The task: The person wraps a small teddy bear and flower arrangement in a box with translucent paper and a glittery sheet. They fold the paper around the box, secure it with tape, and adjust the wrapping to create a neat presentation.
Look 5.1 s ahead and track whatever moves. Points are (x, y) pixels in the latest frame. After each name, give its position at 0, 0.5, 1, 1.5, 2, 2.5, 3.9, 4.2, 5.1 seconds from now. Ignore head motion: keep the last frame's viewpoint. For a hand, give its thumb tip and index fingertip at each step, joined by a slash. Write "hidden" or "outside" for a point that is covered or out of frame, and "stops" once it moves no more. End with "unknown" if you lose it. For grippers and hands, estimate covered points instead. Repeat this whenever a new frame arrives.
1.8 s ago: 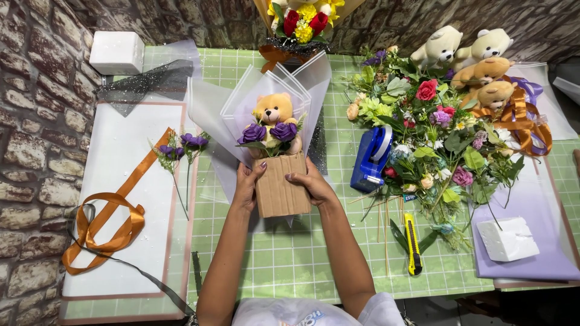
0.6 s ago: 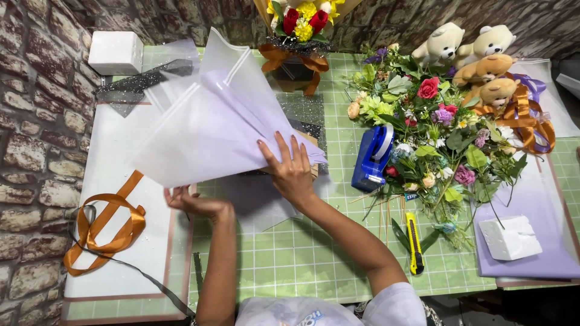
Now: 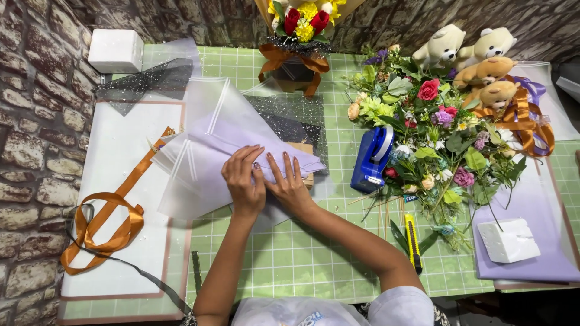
left hand: (257, 165)/(264, 150) (252, 157)/(243, 141) (272, 159)/(282, 146) (272, 158)/(281, 146) (276, 158)/(282, 145) (278, 157)/(282, 145) (277, 157)/(276, 142) (277, 157)/(271, 137) (279, 157)/(276, 150)
right hand: (268, 180)/(255, 171) (274, 195)/(265, 177) (279, 195)/(275, 179) (314, 190)/(318, 173) (379, 176)/(372, 176) (378, 187)/(370, 189) (301, 140)/(298, 122) (283, 140)/(276, 111) (278, 144)/(278, 121)

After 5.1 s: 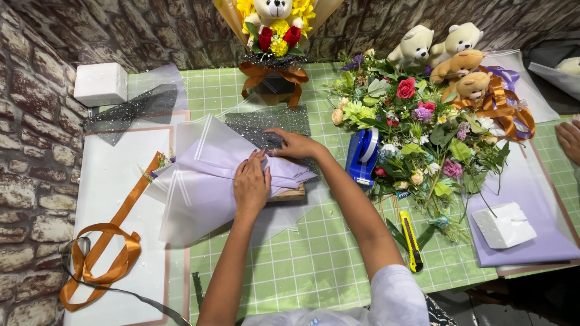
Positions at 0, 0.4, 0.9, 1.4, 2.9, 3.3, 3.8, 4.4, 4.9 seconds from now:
left hand: (269, 169)/(265, 162) (268, 168)/(264, 163) (268, 168)/(265, 164) (269, 168)/(265, 160) (254, 167)/(256, 153) stops
right hand: (268, 156)/(265, 134) (291, 146)/(288, 129) (291, 154)/(288, 155) (279, 172)/(269, 164) (328, 275)/(320, 281) (366, 324)/(356, 325) (378, 168)/(375, 164) (374, 167)/(370, 171) (363, 192)/(364, 194)

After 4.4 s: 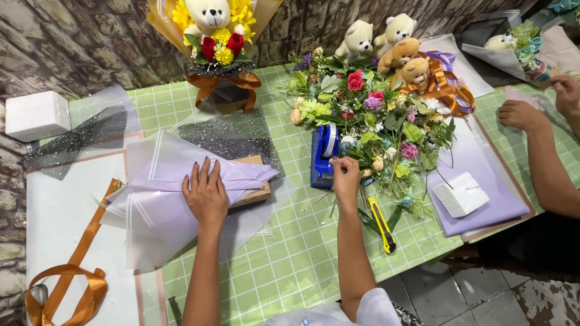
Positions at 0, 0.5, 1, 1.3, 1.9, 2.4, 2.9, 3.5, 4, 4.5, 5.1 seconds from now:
left hand: (217, 178)/(218, 164) (217, 179)/(218, 163) (213, 181)/(216, 164) (209, 184)/(213, 167) (210, 184)/(212, 166) (211, 183)/(214, 166) (212, 184)/(214, 166) (212, 184)/(214, 166) (212, 185)/(213, 167) (235, 185)/(233, 171) (264, 183)/(269, 171)
right hand: (334, 160)/(331, 164) (328, 185)/(330, 187) (329, 188)/(329, 188) (283, 192)/(279, 189) (234, 186)/(241, 168) (226, 191)/(227, 183) (224, 188)/(225, 183) (226, 194)/(237, 186) (248, 204)/(262, 186) (246, 191)/(241, 178) (310, 178)/(308, 168)

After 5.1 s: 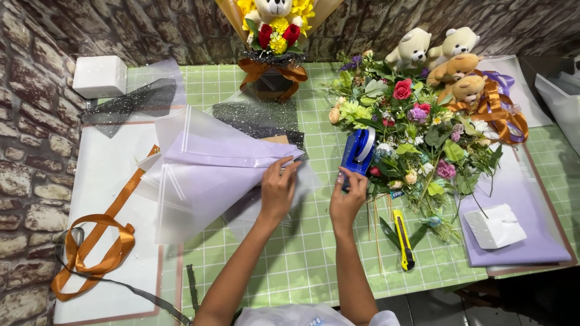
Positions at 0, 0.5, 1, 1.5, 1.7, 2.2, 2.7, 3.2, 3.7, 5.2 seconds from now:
left hand: (294, 174)/(300, 164) (344, 181)/(356, 185) (347, 180)/(356, 185) (356, 179)/(357, 186) (359, 181)/(356, 186) (353, 187)/(354, 186) (311, 158)/(311, 157) (274, 131)/(274, 130) (273, 132)/(271, 132) (275, 138)/(272, 139)
right hand: (340, 178)/(339, 168) (361, 169)/(357, 168) (371, 209)/(355, 208) (362, 220)/(345, 221) (360, 220)/(343, 223) (354, 219)/(338, 221) (306, 205)/(300, 201) (279, 179)/(299, 157) (285, 178)/(294, 164) (281, 176)/(294, 168)

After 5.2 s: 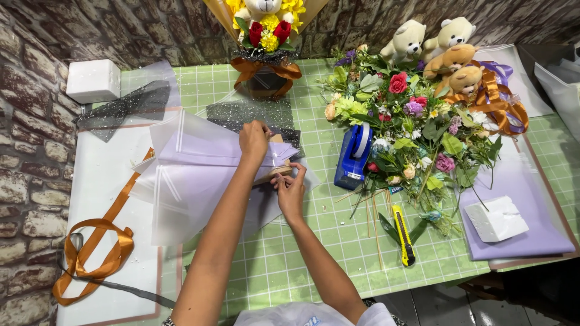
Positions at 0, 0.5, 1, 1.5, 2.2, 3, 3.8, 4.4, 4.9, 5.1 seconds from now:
teddy bear bouquet in cardboard box with lilac wrapping paper: (220, 169) (220, 169) (220, 169) (219, 171) (220, 169) (219, 168) (218, 168) (216, 167) (201, 151) (234, 146)
left hand: (270, 135)/(268, 136) (271, 135)/(269, 135) (272, 135)/(269, 136) (272, 135)/(270, 137) (272, 134)/(269, 136) (273, 133)/(267, 136) (274, 185)/(268, 169) (282, 203)/(284, 196) (247, 194)/(242, 188) (232, 185)/(236, 172)
right hand: (277, 173)/(290, 164) (277, 173)/(290, 164) (277, 174)/(290, 165) (278, 173)/(290, 164) (277, 173)/(290, 163) (278, 178)/(286, 164) (273, 153)/(276, 140) (265, 187)/(239, 143) (254, 185)/(243, 144) (274, 174)/(268, 163)

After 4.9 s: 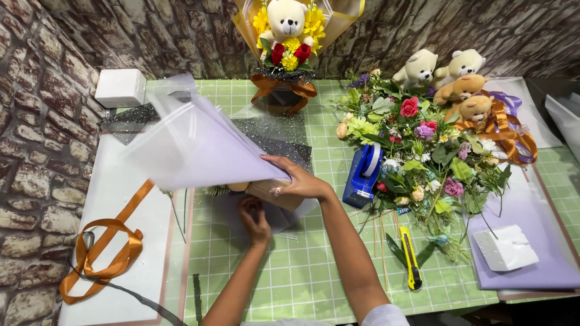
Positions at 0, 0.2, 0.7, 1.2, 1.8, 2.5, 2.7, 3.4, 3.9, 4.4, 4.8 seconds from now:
teddy bear bouquet in cardboard box with lilac wrapping paper: (222, 158) (249, 156) (264, 163) (282, 171) (280, 178) stops
left hand: (258, 205)/(254, 198) (244, 195)/(248, 182) (265, 193)/(249, 171) (271, 201)/(239, 165) (243, 176)/(258, 171) (241, 173)/(256, 163) (246, 184)/(259, 175) (219, 141)/(209, 119) (232, 160)/(203, 158) (220, 159)/(234, 164) (195, 142)/(213, 148)
right hand: (268, 195)/(260, 155) (284, 186)/(279, 176) (297, 185)/(283, 182) (295, 185)/(304, 167) (291, 194)/(298, 170) (290, 188)/(303, 165) (289, 190)/(300, 166) (290, 197)/(299, 176) stops

